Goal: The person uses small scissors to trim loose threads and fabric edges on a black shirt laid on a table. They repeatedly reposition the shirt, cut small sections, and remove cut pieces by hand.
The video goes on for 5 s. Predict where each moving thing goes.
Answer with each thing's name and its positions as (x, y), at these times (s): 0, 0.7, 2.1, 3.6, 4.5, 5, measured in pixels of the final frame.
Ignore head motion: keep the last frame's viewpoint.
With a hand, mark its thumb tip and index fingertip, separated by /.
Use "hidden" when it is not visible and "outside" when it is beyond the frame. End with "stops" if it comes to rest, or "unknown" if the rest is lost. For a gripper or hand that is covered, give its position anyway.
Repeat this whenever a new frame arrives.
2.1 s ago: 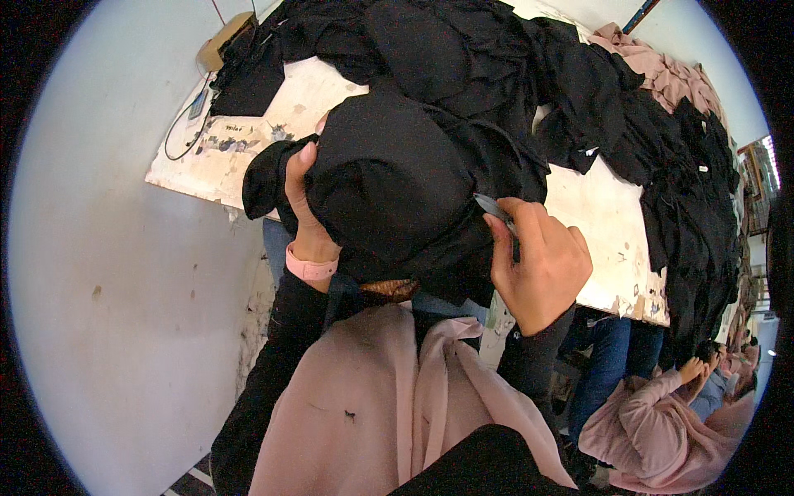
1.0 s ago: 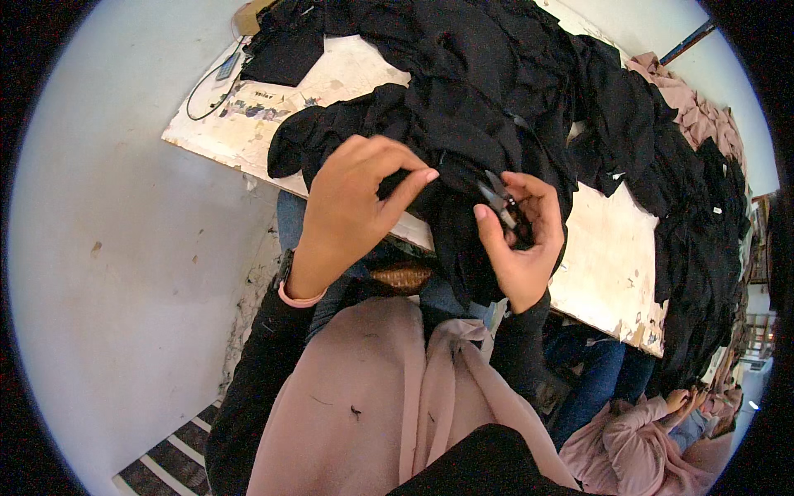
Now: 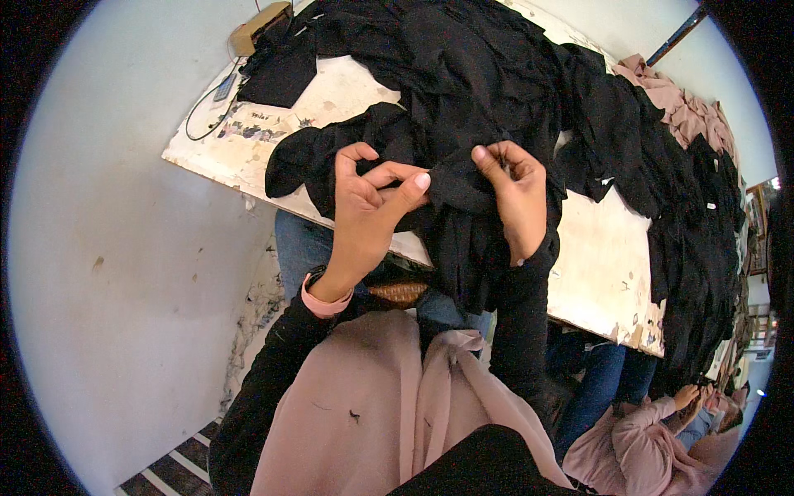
small thread scissors: (448, 204) (473, 221) (486, 224) (471, 219) (422, 222) (441, 228)
black button-up shirt: (453, 155) (453, 151) (444, 157) (413, 177) stops
left hand: (416, 176)/(378, 145) (441, 212)/(424, 177) (412, 196)/(397, 133) (315, 183)/(278, 134) (379, 235)/(372, 228) (401, 231)/(390, 226)
right hand: (473, 151)/(474, 162) (469, 220)/(457, 188) (454, 212)/(459, 183) (462, 226)/(474, 204) (441, 233)/(438, 212) (448, 239)/(452, 217)

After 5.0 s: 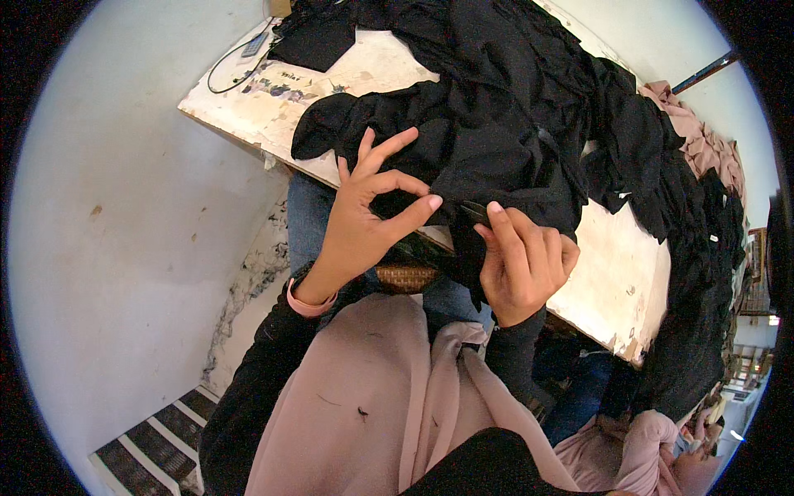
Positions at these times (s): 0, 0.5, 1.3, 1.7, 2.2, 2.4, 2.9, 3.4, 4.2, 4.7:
small thread scissors: (479, 212) (458, 217) (542, 190) (573, 180) (448, 287) (442, 249) (425, 159) hidden hidden hidden
black button-up shirt: (471, 155) (471, 155) (471, 155) (479, 157) (415, 151) (402, 154) (385, 160) (517, 141) (581, 186) (608, 214)
left hand: (436, 210)/(425, 203) (420, 220)/(415, 216) (440, 209)/(420, 164) (481, 237)/(482, 178) (403, 196)/(403, 174) (379, 232)/(381, 213) (381, 140)/(334, 110) (418, 200)/(428, 177) (496, 160)/(491, 109) (428, 72)/(433, 51)
right hand: (482, 225)/(493, 203) (468, 232)/(476, 208) (513, 237)/(513, 243) (546, 174)/(549, 162) (458, 303)/(435, 280) (507, 252)/(507, 229) (405, 164)/(418, 131) (658, 191)/(675, 193) (710, 254)/(710, 247) (731, 306)/(734, 297)

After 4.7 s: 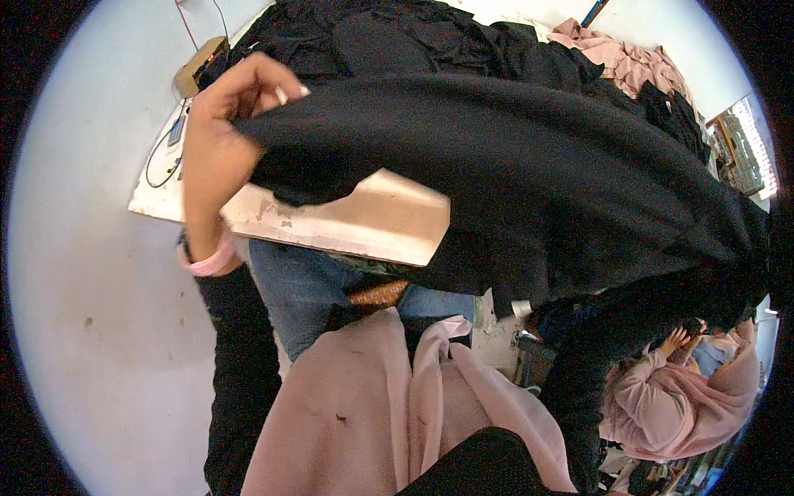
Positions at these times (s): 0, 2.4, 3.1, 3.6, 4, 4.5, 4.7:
small thread scissors: hidden hidden (545, 216) (520, 221) (484, 225) hidden hidden
black button-up shirt: (521, 174) (567, 158) (426, 169) (424, 176) (441, 153) (444, 135) (444, 135)

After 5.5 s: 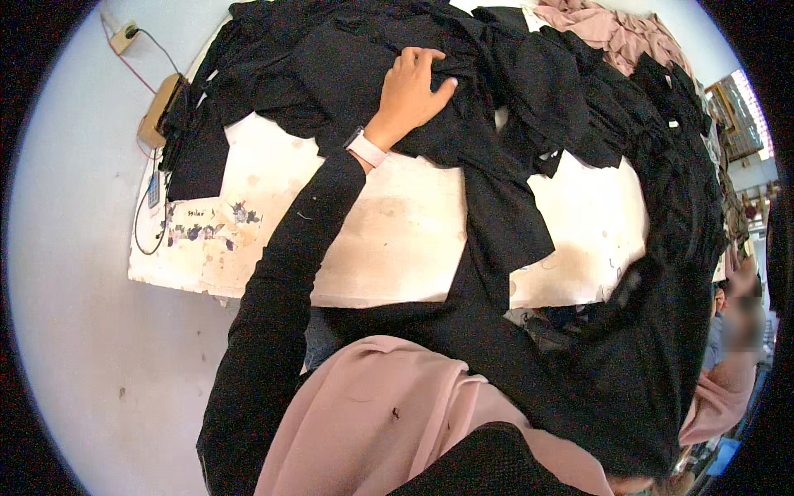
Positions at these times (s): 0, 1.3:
black shirt: (484, 167) (529, 162)
left hand: (453, 81)/(437, 52) (511, 174)/(515, 113)
right hand: (671, 362)/(673, 363) (551, 188)/(543, 158)

